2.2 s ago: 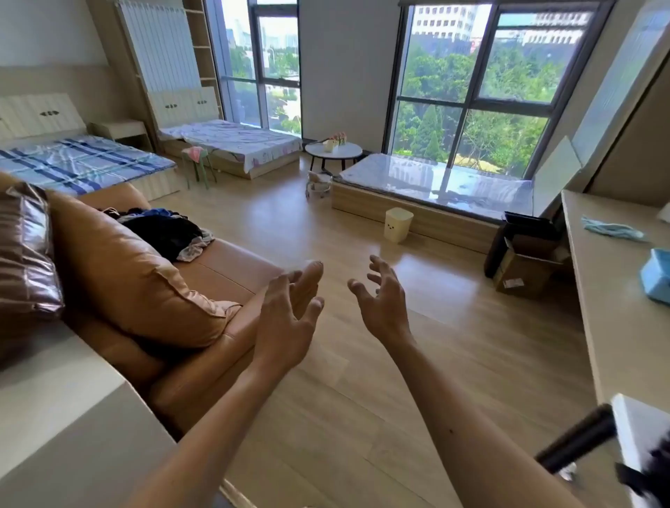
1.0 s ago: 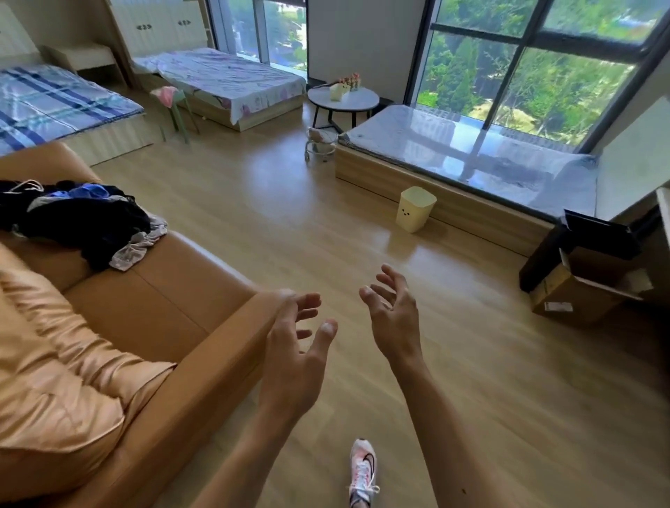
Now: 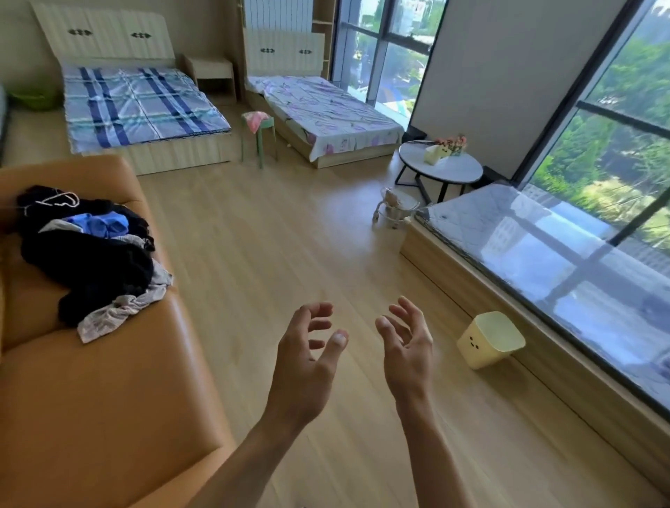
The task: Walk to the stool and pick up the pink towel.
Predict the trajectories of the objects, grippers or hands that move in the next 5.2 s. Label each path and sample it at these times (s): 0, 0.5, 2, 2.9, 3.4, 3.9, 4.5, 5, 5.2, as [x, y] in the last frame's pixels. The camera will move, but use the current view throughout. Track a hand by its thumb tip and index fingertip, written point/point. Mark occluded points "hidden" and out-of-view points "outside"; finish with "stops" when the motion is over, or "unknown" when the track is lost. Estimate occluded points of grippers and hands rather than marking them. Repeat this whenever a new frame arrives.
pink towel: [254, 120] [254, 120] [254, 120] [254, 120] [254, 120] [254, 120] [257, 117] [257, 79] [264, 72]
left hand: [342, 327]/[336, 305] [364, 197]/[360, 191] [313, 62]/[311, 61] [274, 45]/[273, 46] [259, 51]/[258, 53] [252, 62]/[252, 64] [250, 72]/[249, 74] [254, 63]/[253, 64] [261, 59]/[262, 57]
right hand: [381, 314]/[400, 294] [381, 200]/[388, 191] [317, 72]/[318, 71] [276, 56]/[277, 57] [262, 78]/[262, 81] [259, 97]/[260, 101] [257, 103]/[259, 108] [258, 63]/[257, 66] [265, 52]/[263, 52]

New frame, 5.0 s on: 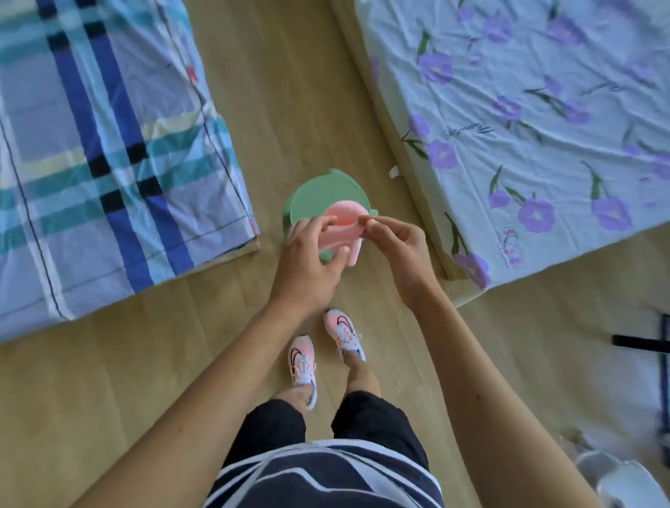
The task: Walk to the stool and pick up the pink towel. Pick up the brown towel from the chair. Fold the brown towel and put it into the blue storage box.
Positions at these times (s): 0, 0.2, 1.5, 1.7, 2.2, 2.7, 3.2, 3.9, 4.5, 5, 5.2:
pink towel: [343, 227] [390, 255] outside outside outside outside outside outside outside hidden hidden
left hand: [345, 247]/[338, 222] [393, 278]/[398, 237] outside outside outside outside outside outside unknown
right hand: [369, 225]/[358, 222] [441, 251]/[419, 247] outside outside outside outside outside outside unknown

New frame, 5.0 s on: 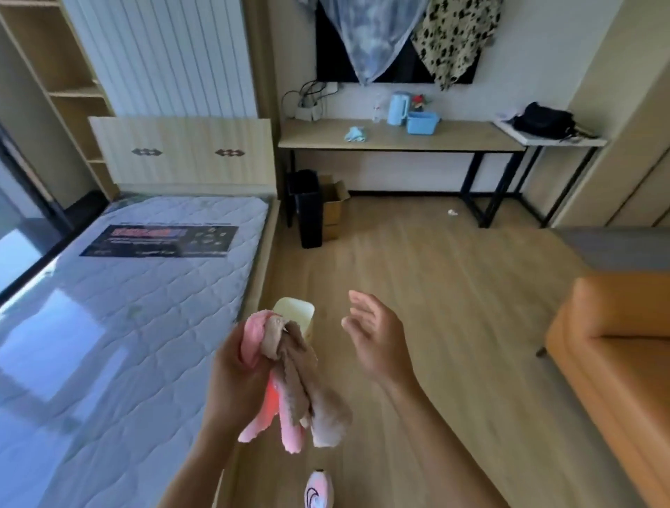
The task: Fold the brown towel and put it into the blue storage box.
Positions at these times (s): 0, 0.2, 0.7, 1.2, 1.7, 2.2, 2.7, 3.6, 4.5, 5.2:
pink towel: [266, 385] [316, 299] [368, 192] [401, 136] [400, 112] [396, 98] [387, 91] [363, 112] stops
brown towel: [305, 382] [342, 309] [380, 211] [408, 152] [407, 126] [399, 112] [389, 101] [379, 105] [387, 100] [386, 106]
left hand: [278, 349]/[290, 326] [317, 276]/[329, 258] [367, 183]/[376, 169] [400, 127]/[404, 119] [401, 105]/[403, 98] [394, 92]/[394, 89] [387, 86]/[386, 83] [363, 104]/[360, 101] [384, 88]/[382, 83] [381, 92]/[378, 92]
right hand: [346, 318]/[348, 292] [378, 255]/[387, 241] [415, 181]/[421, 175] [428, 134]/[430, 130] [420, 111]/[422, 108] [413, 95]/[413, 94] [394, 87]/[392, 86] [382, 89]/[385, 91] [399, 83]/[399, 85] [401, 95]/[402, 94]

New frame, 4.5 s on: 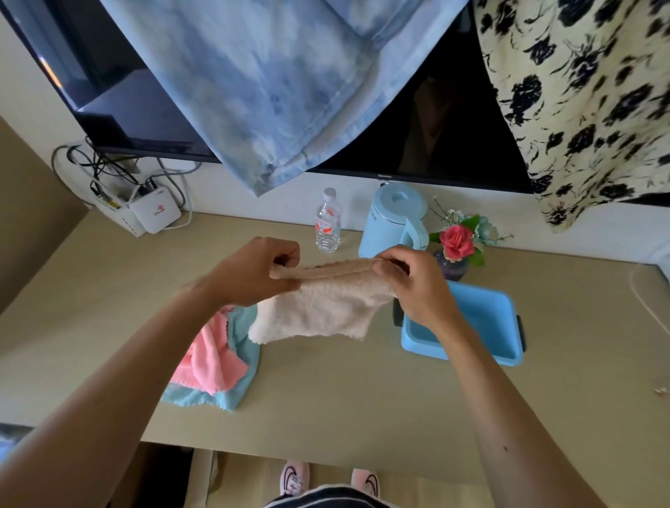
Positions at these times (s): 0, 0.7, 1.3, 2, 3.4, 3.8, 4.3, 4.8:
brown towel: [319, 302] [317, 311] [333, 338] [328, 410] [347, 388] [345, 384] [343, 381] [344, 389]
left hand: [296, 281]/[281, 272] [289, 285]/[272, 285] [266, 358]/[271, 356] [290, 388]/[288, 385] [328, 391]/[347, 360] [315, 465]/[329, 424] [330, 411]/[324, 415] [323, 380]/[316, 391]
right hand: [376, 261]/[372, 266] [379, 293]/[387, 295] [395, 363]/[392, 359] [384, 402]/[384, 408] [368, 459]/[357, 431] [371, 443]/[360, 438] [352, 445]/[350, 412] [363, 386]/[357, 371]

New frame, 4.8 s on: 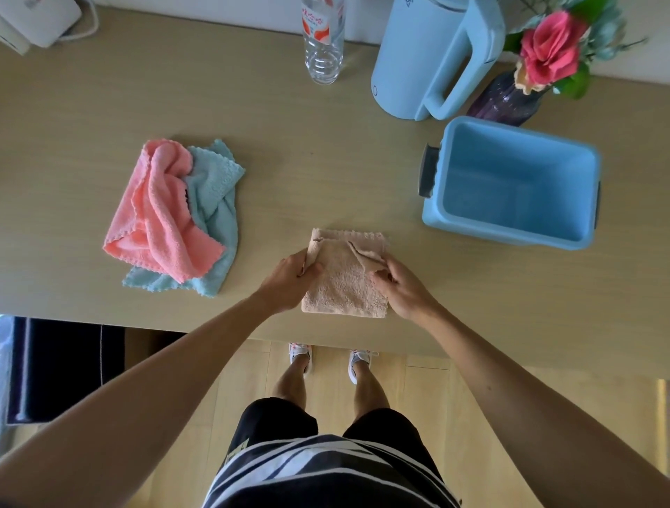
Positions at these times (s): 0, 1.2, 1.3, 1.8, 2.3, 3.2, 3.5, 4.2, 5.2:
brown towel: [347, 273] [351, 270] [351, 271] [350, 270] [365, 246] [572, 165] [526, 186] [493, 203] [502, 197]
left hand: [320, 263]/[311, 276] [340, 289]/[347, 252] [343, 290]/[348, 252] [339, 271]/[342, 236] [361, 258]/[363, 246] [533, 177]/[545, 125] [507, 203]/[509, 154] [474, 221]/[478, 180] [493, 181]/[480, 147]
right hand: [370, 270]/[363, 252] [386, 289]/[406, 266] [378, 292]/[382, 269] [365, 307]/[361, 292] [378, 294]/[403, 274] [603, 191]/[597, 160] [563, 202]/[553, 159] [529, 199]/[520, 189] [514, 170]/[529, 149]

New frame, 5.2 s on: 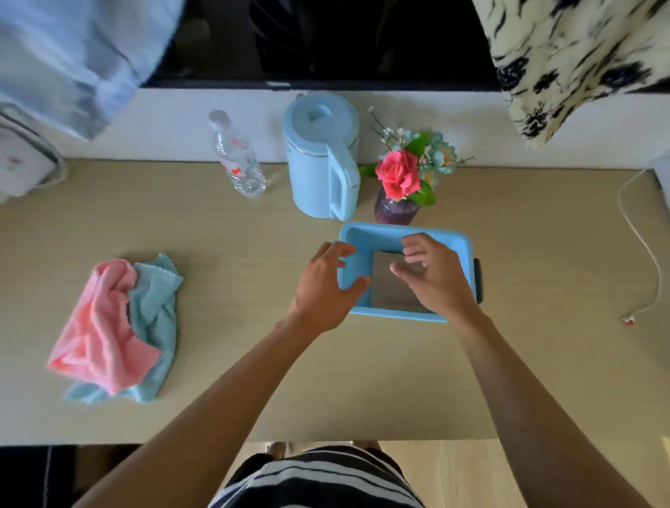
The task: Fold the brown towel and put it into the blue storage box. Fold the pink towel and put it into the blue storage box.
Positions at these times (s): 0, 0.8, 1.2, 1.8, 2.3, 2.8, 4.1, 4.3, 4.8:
pink towel: [103, 333] [97, 324] [99, 333] [113, 359] [152, 336] [206, 356] [223, 312] [249, 346] [266, 377]
left hand: [366, 280]/[355, 253] [131, 354]/[118, 330] [88, 342]/[74, 322] [14, 329]/[73, 309] [45, 279]/[74, 283] [155, 307]/[161, 299] [128, 339]/[124, 334] [168, 394]/[173, 388] [197, 367]/[204, 356]
right hand: [391, 266]/[402, 247] [142, 332]/[148, 296] [142, 337]/[146, 299] [103, 309]/[102, 325] [112, 311]/[138, 309] [136, 329]/[161, 324] [303, 331]/[298, 329] [316, 398]/[312, 402] [333, 376]/[331, 373]

